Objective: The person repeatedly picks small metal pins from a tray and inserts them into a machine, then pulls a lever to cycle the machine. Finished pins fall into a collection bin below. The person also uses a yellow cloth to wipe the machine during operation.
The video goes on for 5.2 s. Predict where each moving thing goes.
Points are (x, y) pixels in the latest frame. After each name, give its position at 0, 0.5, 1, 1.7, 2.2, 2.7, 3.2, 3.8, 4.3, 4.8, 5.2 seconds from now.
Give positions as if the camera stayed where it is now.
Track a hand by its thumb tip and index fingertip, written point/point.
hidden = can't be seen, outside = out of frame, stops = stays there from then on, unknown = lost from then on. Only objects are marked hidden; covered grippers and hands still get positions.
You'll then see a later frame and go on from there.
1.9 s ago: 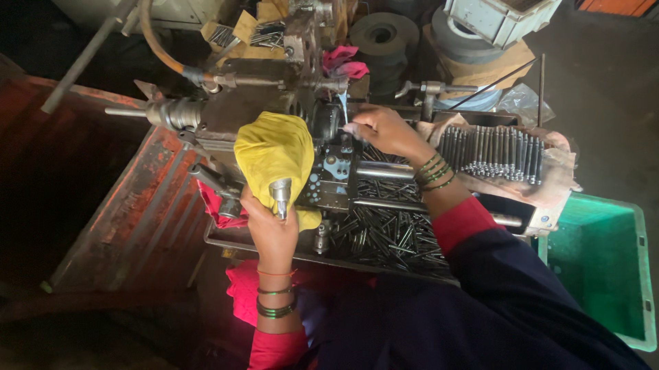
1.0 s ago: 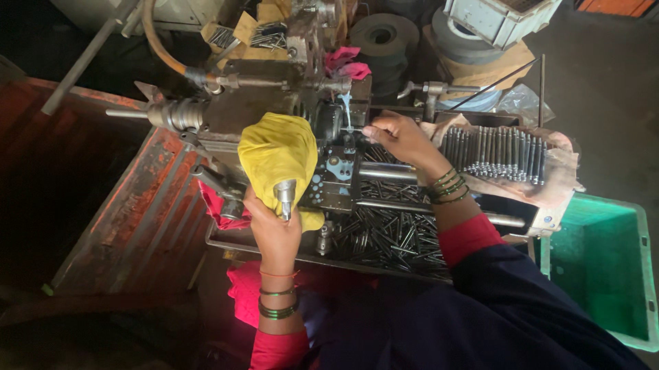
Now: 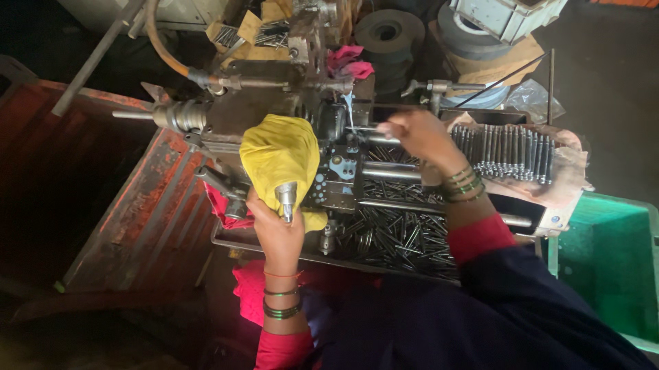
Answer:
small steel pin: hidden (369, 129) (362, 128) (351, 128) hidden hidden hidden hidden hidden hidden hidden
small steel pin: hidden hidden hidden hidden hidden hidden (597, 160) (500, 149) (423, 140) (403, 135) (404, 135)
left hand: (293, 203)/(259, 180) (294, 205)/(261, 183) (295, 202)/(261, 181) (291, 201)/(258, 182) (289, 210)/(252, 192) (297, 207)/(264, 195) (304, 206)/(265, 198) (299, 209)/(265, 195) (297, 218)/(260, 198) (288, 204)/(259, 189) (288, 205)/(256, 189)
right hand: (381, 126)/(382, 129) (389, 114)/(379, 114) (377, 119)/(369, 116) (367, 129)/(354, 110) (447, 142)/(445, 124) (574, 139)/(578, 142) (586, 142)/(604, 144) (541, 149)/(536, 144) (410, 125)/(401, 122) (385, 124)/(378, 122) (384, 125)/(376, 124)

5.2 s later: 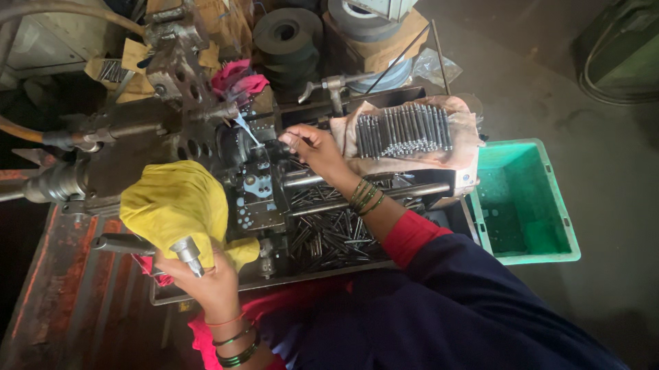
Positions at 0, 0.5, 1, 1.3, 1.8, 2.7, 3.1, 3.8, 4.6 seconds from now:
right hand: (282, 136)/(276, 136) (287, 137)/(281, 138) (286, 137)/(281, 137) (286, 138)/(280, 138) (286, 138)/(281, 137) (290, 136)/(282, 133) (290, 136)/(281, 134) (283, 144)/(281, 154) (285, 145)/(276, 140)

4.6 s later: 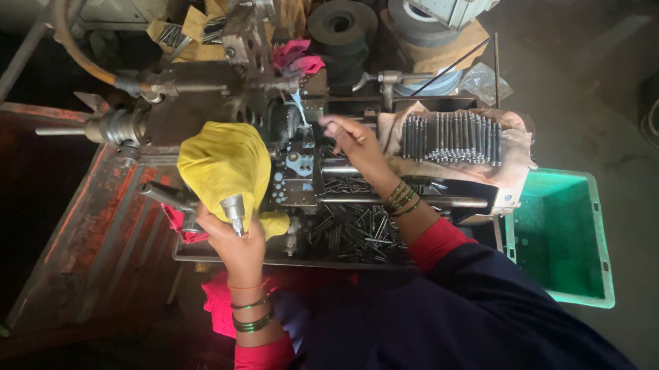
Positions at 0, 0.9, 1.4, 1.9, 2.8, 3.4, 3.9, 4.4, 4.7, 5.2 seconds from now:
small steel pin: hidden (298, 134) (295, 132) (292, 134) hidden hidden hidden (306, 136) (313, 136) (312, 135)
left hand: (248, 208)/(209, 193) (245, 220)/(207, 201) (244, 219)/(202, 200) (243, 217)/(201, 202) (241, 218)/(199, 202) (243, 219)/(201, 202) (246, 218)/(203, 200) (250, 219)/(207, 202) stops
right hand: (330, 127)/(322, 120) (301, 127)/(309, 121) (298, 128)/(306, 125) (293, 132)/(306, 128) (291, 135)/(303, 131) (285, 135)/(300, 135) (291, 134)/(298, 133) (316, 134)/(325, 133) (327, 132)/(339, 135) (320, 132)/(332, 138)

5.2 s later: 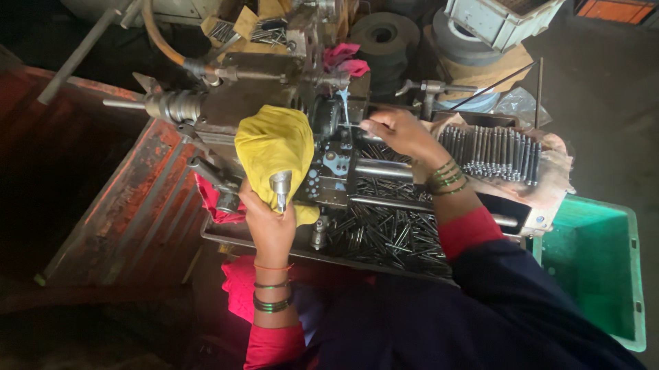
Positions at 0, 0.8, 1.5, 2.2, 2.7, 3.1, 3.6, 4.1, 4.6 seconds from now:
small steel pin: hidden (355, 119) (343, 113) (345, 116) (345, 118) (348, 114) hidden hidden hidden
right hand: (361, 123)/(371, 132) (372, 113)/(364, 110) (363, 121)/(350, 105) (367, 137)/(355, 118) (369, 136)/(357, 119) (371, 134)/(358, 116) (373, 152)/(372, 124) (546, 121)/(549, 119) (549, 125)/(564, 127)

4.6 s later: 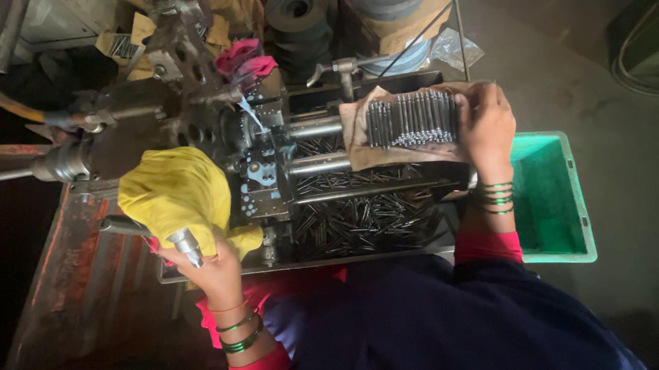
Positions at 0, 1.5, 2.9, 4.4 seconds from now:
small steel pin: (468, 115) (299, 126) stops
left hand: (213, 229)/(170, 231) (201, 229)/(157, 222) (200, 229)/(156, 220) (202, 232)/(154, 227)
right hand: (459, 95)/(473, 94) (289, 131)/(280, 120) stops

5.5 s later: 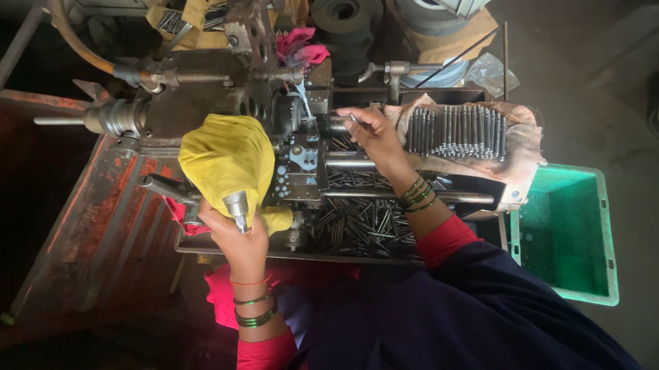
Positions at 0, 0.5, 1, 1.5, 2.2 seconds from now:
small steel pin: (356, 121) (357, 121) (358, 122) (356, 124) (356, 140)

